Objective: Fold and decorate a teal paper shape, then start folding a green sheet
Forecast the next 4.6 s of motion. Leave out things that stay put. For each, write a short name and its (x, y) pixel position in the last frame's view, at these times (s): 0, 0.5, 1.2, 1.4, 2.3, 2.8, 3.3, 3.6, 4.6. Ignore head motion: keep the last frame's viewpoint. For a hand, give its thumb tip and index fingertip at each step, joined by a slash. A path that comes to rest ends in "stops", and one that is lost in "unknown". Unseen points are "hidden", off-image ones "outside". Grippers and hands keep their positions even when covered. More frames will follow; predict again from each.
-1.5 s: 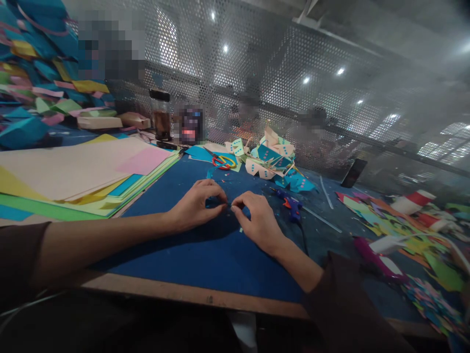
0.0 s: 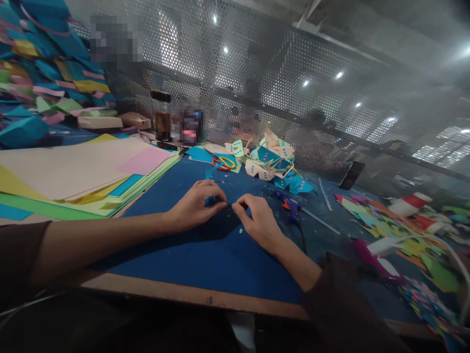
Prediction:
teal paper glasses with pink dots: (210, 201) (207, 196) (209, 210) (212, 211) (197, 238) (197, 243) (196, 247) (198, 248) (199, 251)
left hand: (227, 202)/(225, 205) (225, 193)/(226, 196) (212, 175)/(214, 175) (215, 177)/(214, 181) (228, 201)/(228, 202) (227, 202)/(225, 206) (223, 205)/(225, 208) stops
right hand: (234, 206)/(236, 212) (231, 209)/(236, 217) (229, 211)/(231, 222) (235, 203)/(231, 218) (234, 199)/(233, 201) (233, 200)/(229, 203) (231, 204)/(229, 205) stops

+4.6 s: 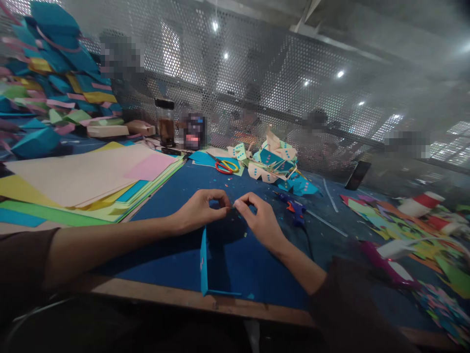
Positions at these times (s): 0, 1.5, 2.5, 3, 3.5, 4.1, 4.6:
teal paper glasses with pink dots: (204, 256) (199, 254) (195, 251) (195, 250) (195, 249) (196, 247) (196, 233)
left hand: (228, 210)/(228, 213) (227, 211)/(228, 215) (227, 209)/(228, 214) (229, 206)/(227, 212) (229, 205)/(227, 211) (229, 205)/(226, 211) (221, 189)/(219, 192)
right hand: (236, 203)/(236, 210) (231, 213)/(231, 213) (234, 211)/(232, 212) (234, 207)/(235, 211) (235, 207)/(234, 211) (235, 208)/(234, 212) (236, 213)/(232, 211)

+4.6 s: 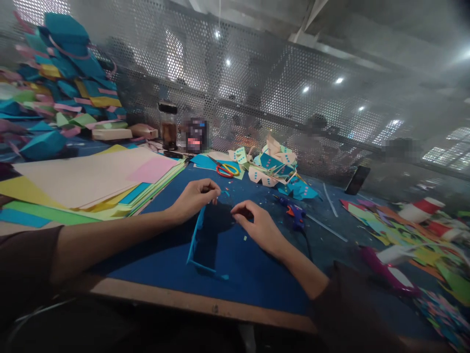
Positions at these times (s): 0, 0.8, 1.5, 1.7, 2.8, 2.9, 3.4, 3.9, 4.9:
teal paper glasses with pink dots: (197, 235) (205, 221) (219, 219) (225, 213) (232, 205) (232, 205) (231, 204) (237, 199) (236, 196)
left hand: (223, 192)/(220, 195) (212, 180)/(211, 182) (212, 180)/(211, 180) (213, 182)/(213, 181) (212, 186)/(214, 186) (212, 186)/(213, 186) (213, 185)/(213, 184) (221, 184)/(221, 181) (220, 190)/(215, 191)
right hand: (237, 216)/(233, 214) (221, 231)/(223, 225) (234, 218)/(232, 216) (243, 208)/(241, 209) (253, 195)/(249, 192) (253, 194)/(247, 193) (250, 196)/(247, 197) (260, 190)/(260, 196) (258, 193)/(256, 195)

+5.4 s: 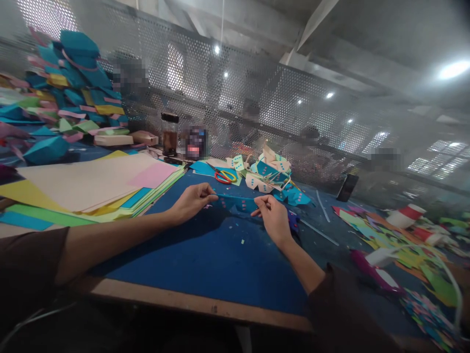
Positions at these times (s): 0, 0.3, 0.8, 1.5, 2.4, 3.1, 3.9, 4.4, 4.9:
teal paper glasses with pink dots: (236, 203) (234, 201) (233, 200) (237, 193) (239, 193) (237, 194) (240, 191) (240, 193) (237, 197)
left hand: (219, 197)/(213, 199) (219, 196)/(217, 194) (217, 193)/(219, 191) (225, 202)/(225, 195) (219, 194)/(220, 195) (220, 196)/(221, 199) (217, 196)/(218, 198) (220, 201)/(221, 205) (223, 208)/(227, 210)
right hand: (256, 198)/(254, 203) (254, 199)/(252, 195) (253, 201)/(250, 195) (257, 197)/(256, 196) (259, 196)/(258, 196) (258, 197)/(257, 196) (261, 195)/(260, 194) (259, 196)/(259, 196) (256, 198)/(255, 198)

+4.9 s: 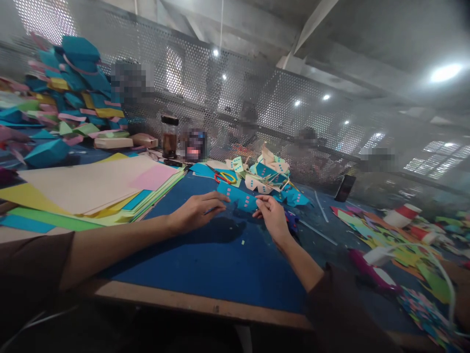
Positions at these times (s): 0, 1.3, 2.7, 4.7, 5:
teal paper glasses with pink dots: (237, 198) (238, 202) (276, 146) (271, 151) (275, 148)
left hand: (224, 209)/(228, 212) (222, 207)/(233, 190) (212, 195)/(213, 175) (214, 198)/(219, 186) (214, 198)/(219, 186)
right hand: (256, 199)/(255, 199) (255, 201)/(253, 201) (299, 152)/(299, 153) (282, 152)/(285, 151) (286, 150)/(290, 149)

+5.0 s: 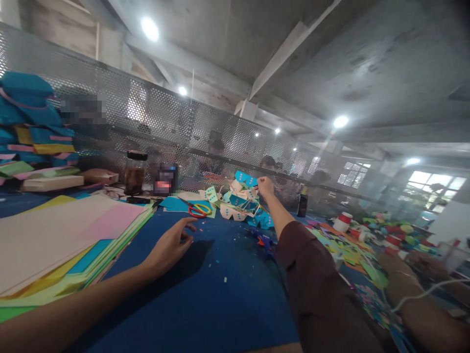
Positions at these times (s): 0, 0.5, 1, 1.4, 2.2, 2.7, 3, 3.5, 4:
teal paper glasses with pink dots: (246, 179) (234, 175) (231, 176) (228, 180) (222, 188) stops
left hand: (193, 236)/(198, 222) (193, 238)/(198, 223) (192, 239)/(198, 224) (192, 239)/(198, 224) (192, 239)/(198, 225) (193, 233)/(197, 223) (189, 226)/(192, 227) (180, 221)/(178, 222) (182, 223)/(178, 229)
right hand: (255, 180)/(257, 178) (243, 176)/(246, 174) (239, 177)/(242, 174) unknown

